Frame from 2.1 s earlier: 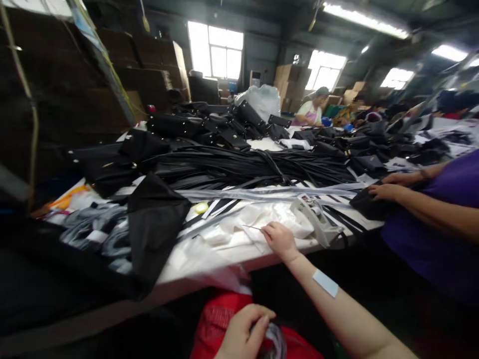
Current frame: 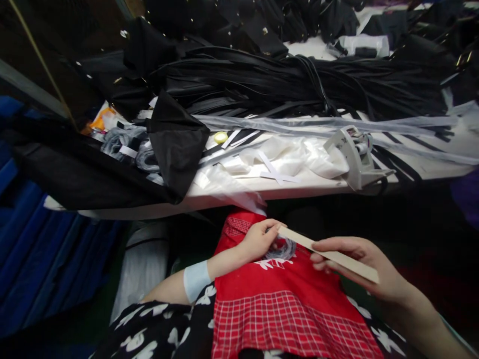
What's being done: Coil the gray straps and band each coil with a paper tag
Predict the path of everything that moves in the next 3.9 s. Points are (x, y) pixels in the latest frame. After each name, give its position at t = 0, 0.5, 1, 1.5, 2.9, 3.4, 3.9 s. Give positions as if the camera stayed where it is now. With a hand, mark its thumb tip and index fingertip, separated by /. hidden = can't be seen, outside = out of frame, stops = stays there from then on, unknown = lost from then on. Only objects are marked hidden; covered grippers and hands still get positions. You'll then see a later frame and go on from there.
gray strap coil: (281, 248) (282, 243) (273, 236) (291, 258) (287, 230) (301, 221) (315, 212)
white paper tag: (327, 254) (298, 265) (296, 252) (293, 241) (290, 223) (300, 216) (310, 209)
left hand: (283, 226)/(286, 229) (283, 227)/(286, 229) (288, 234)/(289, 233) (296, 246)/(296, 248) (303, 221)/(295, 216) unknown
right hand: (328, 267)/(309, 245) (300, 262)/(289, 256) unknown

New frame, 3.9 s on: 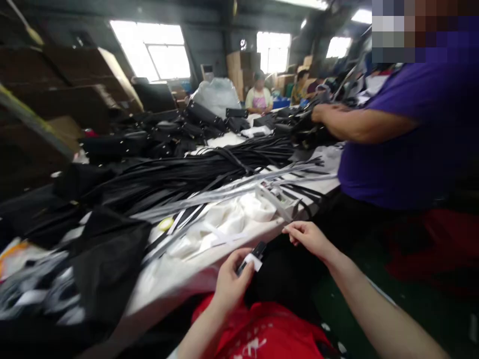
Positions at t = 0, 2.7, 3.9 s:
gray strap coil: (250, 265) (2, 330) (2, 330)
white paper tag: (253, 262) (44, 314) (44, 314)
gray strap coil: hidden (194, 212) (280, 286)
left hand: (255, 265)/(252, 257) (180, 225)/(184, 225) (248, 302)/(242, 311)
right hand: (284, 230)/(283, 237) (246, 239)/(248, 222) (317, 254)/(313, 225)

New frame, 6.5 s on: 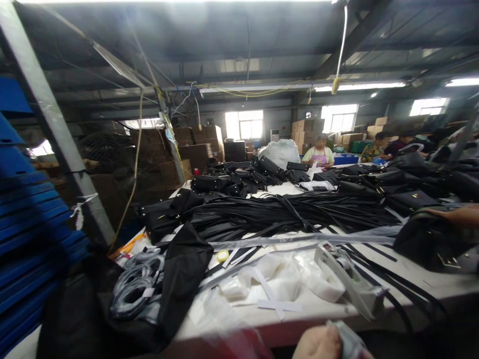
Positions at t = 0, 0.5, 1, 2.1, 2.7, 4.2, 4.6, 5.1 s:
gray strap coil: hidden outside (323, 335) (320, 324) (327, 341) outside outside outside
white paper tag: (279, 305) (279, 305) (279, 305) (279, 305) (279, 305) (268, 297) outside outside

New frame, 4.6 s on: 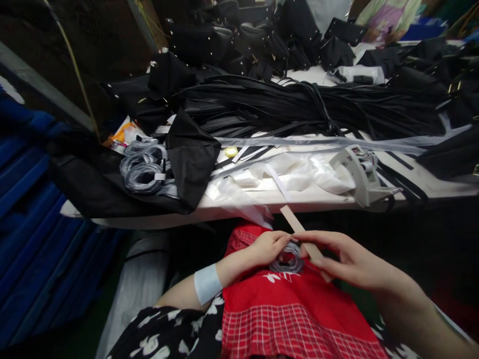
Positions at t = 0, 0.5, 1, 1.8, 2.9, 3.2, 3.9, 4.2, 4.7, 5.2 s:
gray strap coil: (287, 257) (290, 258) (290, 260) (289, 260) (308, 269) (305, 266) (304, 268) (296, 260) (296, 251) (294, 248)
white paper tag: (305, 242) (319, 256) (298, 267) (299, 259) (309, 247) (308, 245) (308, 256) (303, 242) stops
left hand: (291, 237)/(296, 243) (297, 236)/(299, 243) (297, 237)/(299, 245) (297, 238)/(301, 245) (310, 252)/(309, 261) (305, 246)/(305, 253) (310, 262)/(302, 252) (311, 252)/(301, 241) (309, 236)/(297, 231) (306, 236)/(292, 231)
right hand: (316, 264)/(295, 233) (318, 258)/(307, 264) (307, 268)/(302, 268) (302, 257)/(299, 261) (305, 237)/(304, 249) (310, 238)/(306, 249) (307, 249)/(304, 255) (312, 258)/(296, 240) (318, 247)/(306, 233) (375, 192)/(370, 193)

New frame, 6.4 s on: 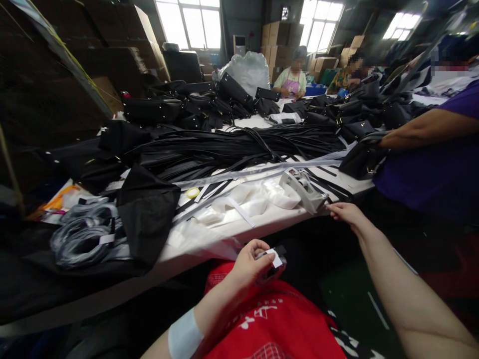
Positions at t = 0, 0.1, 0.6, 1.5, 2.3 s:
gray strap coil: (271, 264) (271, 262) (268, 242) (264, 242) (264, 237)
white paper tag: (275, 258) (275, 257) (272, 239) (264, 236) (264, 235)
left hand: (276, 254)/(267, 252) (278, 253)/(267, 251) (273, 241)/(266, 237) (270, 237)/(262, 237) (267, 233)/(262, 234)
right hand: (323, 207)/(327, 212) (322, 209)/(327, 214) (293, 233)/(289, 237) (270, 245)/(274, 257) (271, 247)/(272, 256)

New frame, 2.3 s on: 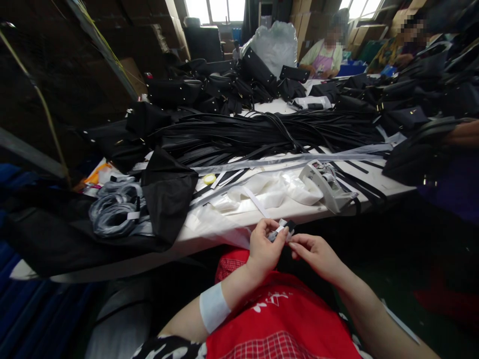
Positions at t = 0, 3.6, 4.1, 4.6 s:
gray strap coil: (281, 232) (114, 198) stops
white paper tag: (281, 230) hidden (119, 187) (119, 187)
black fabric bag: (111, 237) (113, 234) (137, 208) (80, 174)
left hand: (285, 229)/(279, 229) (105, 239)/(57, 241) (70, 215)/(48, 226) outside
right hand: (289, 244)/(289, 253) (223, 241)/(222, 239) (171, 190)/(150, 178) (161, 154)/(164, 160)

